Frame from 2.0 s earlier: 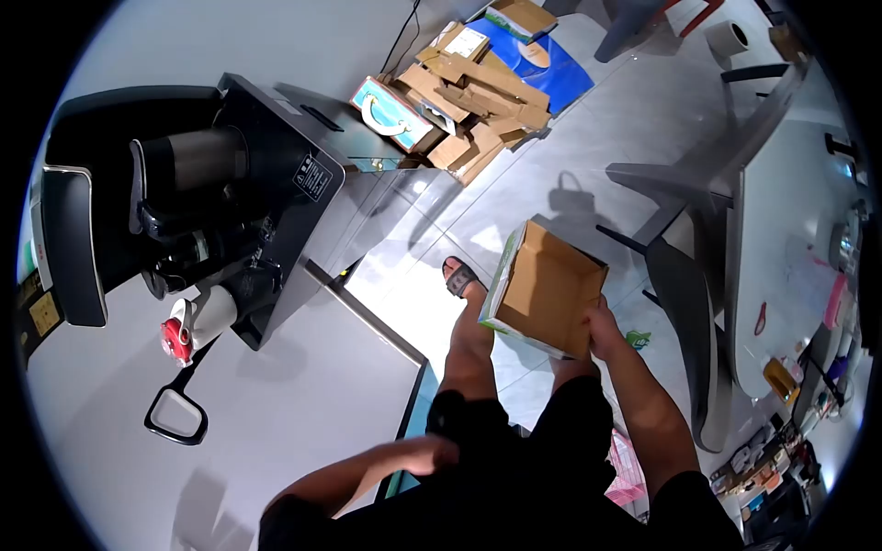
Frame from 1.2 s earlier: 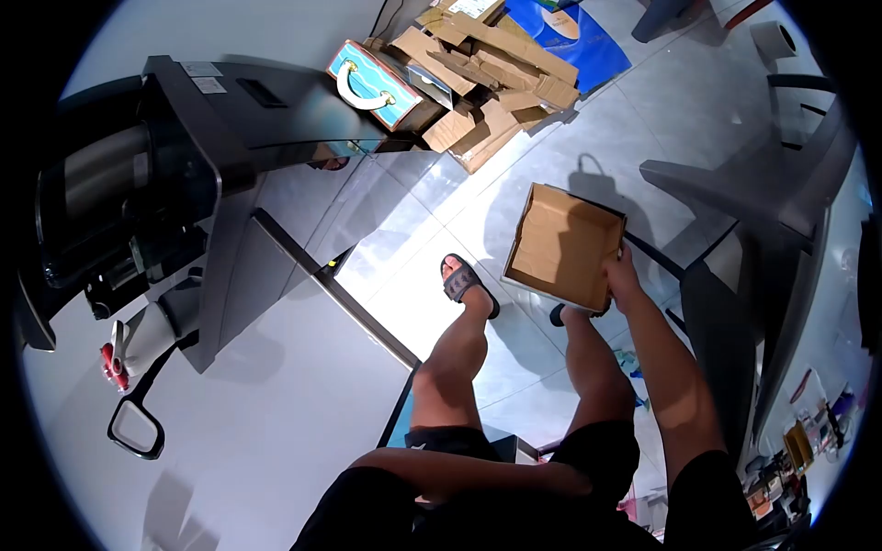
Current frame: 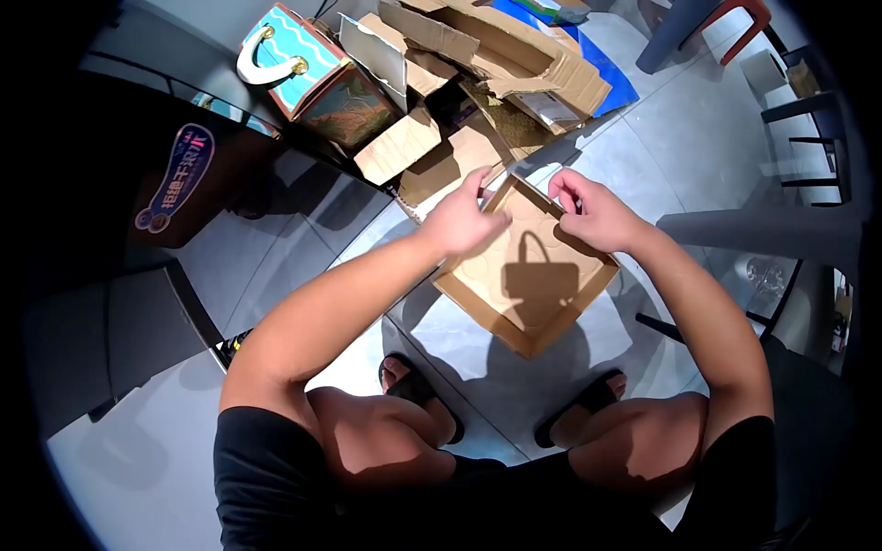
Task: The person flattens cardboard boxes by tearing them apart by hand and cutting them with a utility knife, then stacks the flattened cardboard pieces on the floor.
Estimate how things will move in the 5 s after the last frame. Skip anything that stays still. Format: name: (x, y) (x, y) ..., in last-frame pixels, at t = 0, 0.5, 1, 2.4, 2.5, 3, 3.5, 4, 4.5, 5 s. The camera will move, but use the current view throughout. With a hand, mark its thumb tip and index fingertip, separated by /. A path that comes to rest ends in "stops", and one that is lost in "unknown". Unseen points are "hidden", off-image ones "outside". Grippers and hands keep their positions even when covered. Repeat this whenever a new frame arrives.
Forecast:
cardboard tray with green and blue printed sides (inner): (525, 269) (502, 266) (524, 277) (491, 181) (479, 204) (523, 193) (535, 198) (622, 182) (583, 275) (560, 288)
left hand: (497, 212)/(489, 177) (458, 212)/(490, 179) (529, 221)/(505, 195) (564, 272)/(544, 231) (573, 278)/(541, 268) (551, 249)/(553, 240) (532, 134)/(516, 111) (488, 150)/(406, 131) (576, 236)/(579, 166) (546, 230)/(554, 179)
right hand: (564, 224)/(553, 197) (565, 216)/(531, 197) (573, 224)/(551, 200) (566, 189)/(547, 216) (555, 194)/(542, 230) (594, 186)/(568, 196) (568, 303)/(603, 206) (677, 215)/(715, 95) (607, 243)/(612, 165) (595, 258)/(572, 204)

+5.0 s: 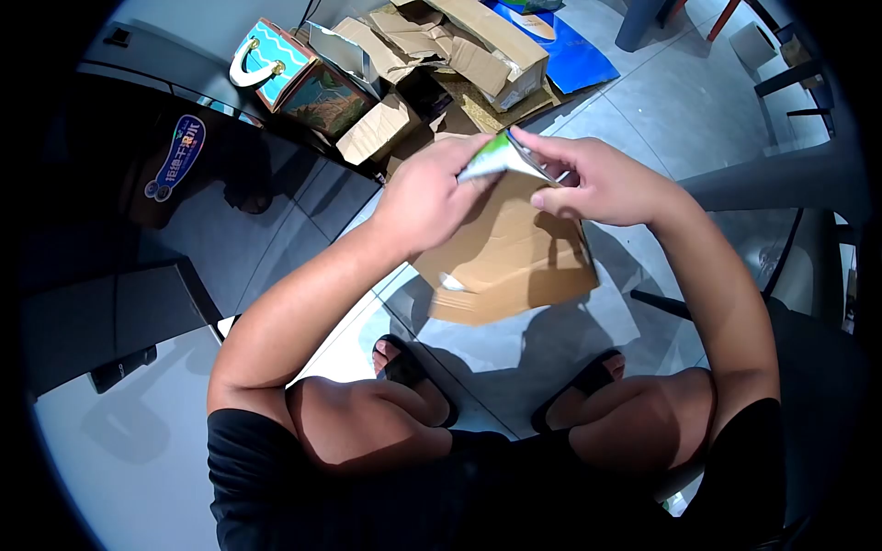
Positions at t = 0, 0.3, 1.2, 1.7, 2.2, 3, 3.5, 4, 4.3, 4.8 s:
cardboard tray with green and blue printed sides (inner): (509, 237) (492, 237) (496, 228) (506, 228) (518, 262) (541, 294) (528, 288) (499, 236) (524, 275) (533, 176)
left hand: (489, 182)/(494, 135) (472, 152)/(473, 131) (447, 149)/(466, 170) (456, 162)/(428, 113) (496, 197)/(494, 195) (516, 204)/(508, 227) (503, 193)/(489, 213) (475, 163)/(480, 169) (492, 216)/(495, 202) (418, 157)/(412, 154)
right hand: (533, 199)/(516, 157) (540, 180)/(533, 167) (547, 157)/(550, 169) (562, 175)/(576, 171) (541, 175)/(532, 152) (528, 208)/(554, 195) (529, 207)/(540, 198) (534, 160)/(544, 149) (529, 174)/(523, 163) (636, 159)/(630, 157)

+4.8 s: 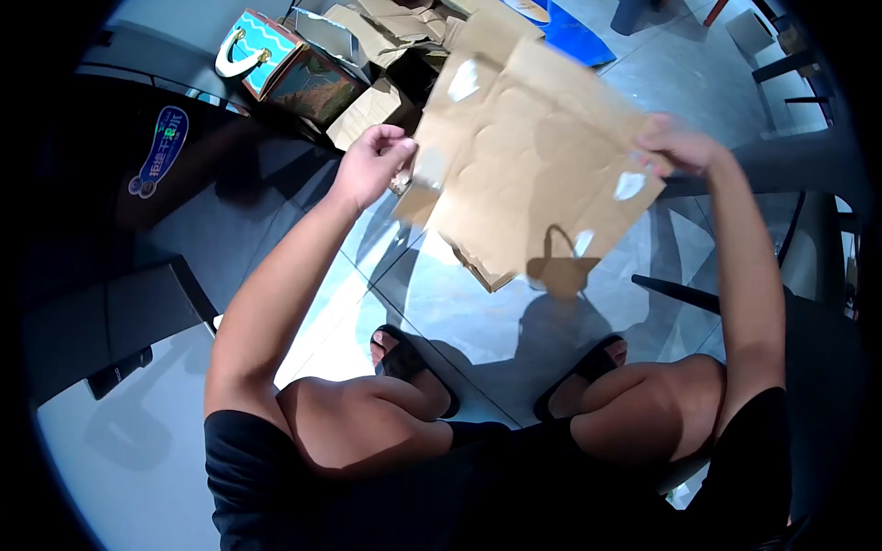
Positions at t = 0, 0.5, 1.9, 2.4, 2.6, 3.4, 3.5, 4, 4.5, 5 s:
cardboard tray with green and blue printed sides (inner): (531, 158) (621, 151) (547, 255) stops
cardboard tray with green and blue printed sides (outer): (487, 269) (495, 230) (466, 240) (470, 259) (474, 251) (436, 175) (437, 168) (443, 168) (463, 179) (477, 215)
left hand: (411, 141)/(405, 138) (447, 237)/(428, 213) (469, 181)/(477, 148) (447, 198)/(462, 176) (445, 178)/(451, 175) (523, 227)/(498, 220) (508, 218)/(499, 215) (504, 226)/(503, 217) (501, 208)/(509, 196) (438, 152)/(384, 102)
right hand: (636, 139)/(630, 138) (710, 127)/(704, 124) (500, 219)/(516, 142) (531, 213)/(518, 202) (524, 191)/(520, 192) (511, 158)/(516, 189) (522, 156)/(521, 189) (530, 144)/(528, 158) (520, 158)/(558, 141) (538, 160)/(529, 130)

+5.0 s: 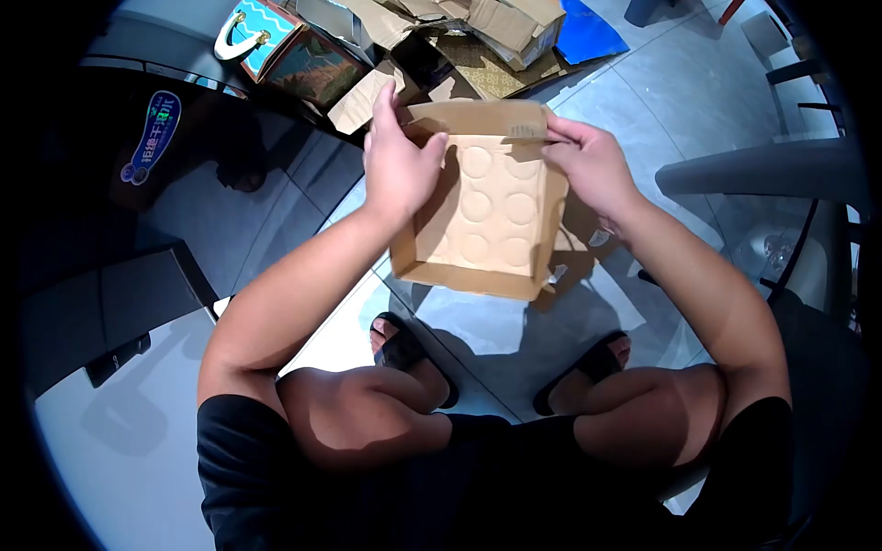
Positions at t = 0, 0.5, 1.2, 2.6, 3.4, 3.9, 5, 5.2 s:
cardboard tray with green and blue printed sides (outer): (480, 202) (498, 199) (517, 164) (507, 195) (480, 221) (503, 262) (519, 192) (510, 227)
left hand: (442, 136)/(386, 83) (419, 136)/(426, 136) (413, 119)/(433, 116) (513, 106)/(551, 134) (471, 104)/(497, 111) (475, 102)/(463, 59) (505, 182)/(509, 148) (489, 166)/(509, 136)
right hand: (547, 147)/(538, 117) (574, 121)/(565, 122) (619, 81)/(600, 89) (553, 186)/(552, 77) (561, 124)/(545, 107) (559, 135)/(544, 141) (562, 140)/(546, 112) (561, 148)/(549, 126)

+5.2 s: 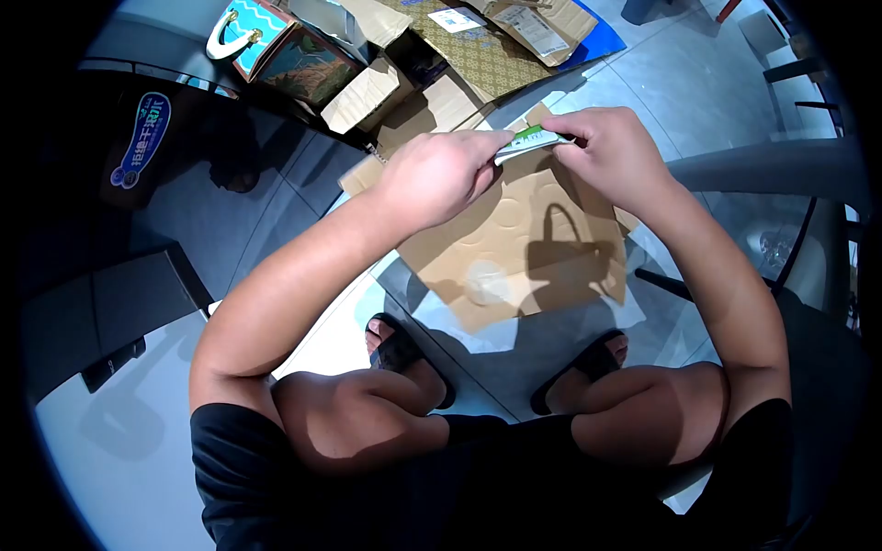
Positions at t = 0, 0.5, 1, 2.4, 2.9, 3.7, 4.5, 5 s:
cardboard tray with green and blue printed sides (outer): (507, 227) (503, 249) (505, 264) (565, 231) (549, 197) (573, 269) stops
long brown cardboard box with open flaps: (537, 25) (537, 25) (537, 25) (537, 25) (537, 25) (516, 4) (550, 110) (578, 156)
left hand: (486, 165)/(506, 134) (492, 156)/(483, 159) (494, 161)/(486, 175) (477, 188)/(482, 212) (494, 231)/(494, 198) (513, 262)/(503, 210) (505, 146)/(506, 145) (526, 124)/(527, 113)
right hand: (559, 147)/(546, 124) (529, 168)/(507, 153) (526, 160)/(521, 152) (585, 129)/(606, 144) (554, 203)/(555, 160) (569, 72)/(573, 41) (549, 203)/(544, 137) (568, 189)/(578, 162)

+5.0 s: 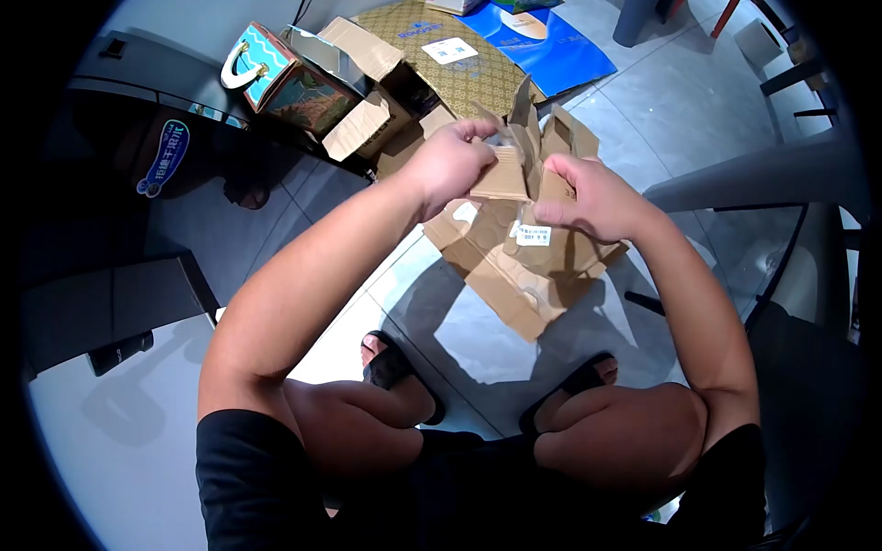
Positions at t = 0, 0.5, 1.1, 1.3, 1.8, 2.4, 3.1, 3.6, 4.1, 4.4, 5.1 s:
long brown cardboard box with open flaps: (535, 179) (563, 229) (610, 201) (704, 296) hidden hidden hidden hidden hidden hidden hidden
left hand: (494, 152)/(499, 142) (529, 244)/(523, 183) (573, 263)/(539, 216) (544, 465)/(548, 398) unknown
right hand: (530, 211)/(547, 186) (552, 164)/(545, 186) (655, 34)/(653, 87) unknown

